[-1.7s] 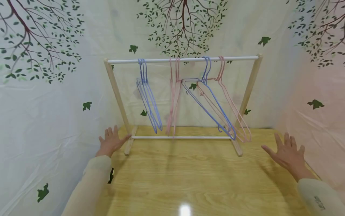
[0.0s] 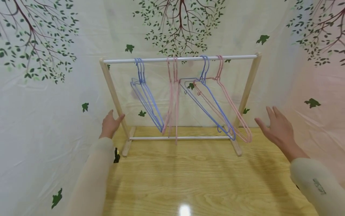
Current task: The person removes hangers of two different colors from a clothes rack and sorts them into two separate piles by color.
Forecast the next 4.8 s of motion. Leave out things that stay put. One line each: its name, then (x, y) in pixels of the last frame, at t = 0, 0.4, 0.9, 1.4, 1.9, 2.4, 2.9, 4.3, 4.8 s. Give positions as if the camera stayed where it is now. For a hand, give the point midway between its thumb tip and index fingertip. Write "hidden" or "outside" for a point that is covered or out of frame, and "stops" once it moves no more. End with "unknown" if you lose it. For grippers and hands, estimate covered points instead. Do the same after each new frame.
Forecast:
pink wire hanger: (223, 101) (223, 101) (223, 101) (223, 101) (223, 100) (222, 100) (226, 99) (248, 96) (262, 103)
right hand: (262, 112) (260, 103) (250, 95) (237, 95) (233, 99) (232, 101) (236, 99) (263, 100) (277, 113)

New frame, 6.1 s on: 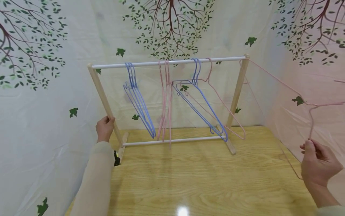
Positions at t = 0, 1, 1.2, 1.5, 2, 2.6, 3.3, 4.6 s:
pink wire hanger: (293, 122) (286, 133) (280, 137) (273, 142) (264, 146) (264, 150) (266, 159) (264, 160)
right hand: (310, 138) (302, 151) (296, 154) (287, 157) (279, 158) (284, 160) (282, 153) (227, 98)

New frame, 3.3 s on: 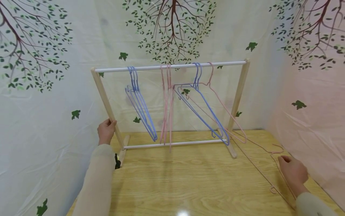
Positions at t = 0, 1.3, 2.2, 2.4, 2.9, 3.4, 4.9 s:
pink wire hanger: (212, 105) (212, 105) (213, 105) (214, 104) (219, 102) (225, 101) (250, 121)
right hand: (282, 156) (227, 101) (226, 103) (227, 103) (230, 103) (236, 106) (266, 136)

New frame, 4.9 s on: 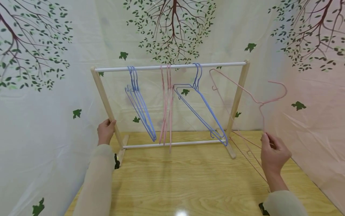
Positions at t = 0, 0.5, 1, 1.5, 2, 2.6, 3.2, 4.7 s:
pink wire hanger: (250, 119) (265, 123) (282, 129) (299, 133) (291, 138) (275, 143) (263, 150) (265, 165)
right hand: (265, 132) (283, 139) (299, 146) (313, 151) (307, 153) (293, 158) (277, 163) (287, 165)

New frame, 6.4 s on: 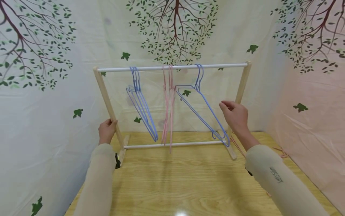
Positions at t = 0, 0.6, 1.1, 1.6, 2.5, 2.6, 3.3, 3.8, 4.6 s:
blue wire hanger: (203, 109) (202, 108) (204, 107) (207, 104) (231, 103) (235, 107) (248, 127) (246, 145) (239, 169)
right hand: (221, 103) (211, 106) (213, 105) (216, 102) (246, 108) (250, 112) (264, 135) (267, 153) (260, 175)

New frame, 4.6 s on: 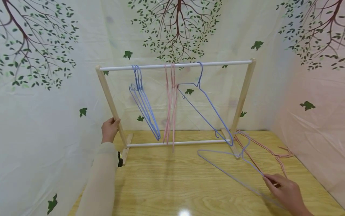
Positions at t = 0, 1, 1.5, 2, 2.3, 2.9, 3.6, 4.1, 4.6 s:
blue wire hanger: (241, 172) (220, 177) (217, 179) stops
right hand: (264, 179) (239, 179) (239, 171) (245, 152) (246, 135) (233, 109) (215, 105) (214, 109) (215, 108)

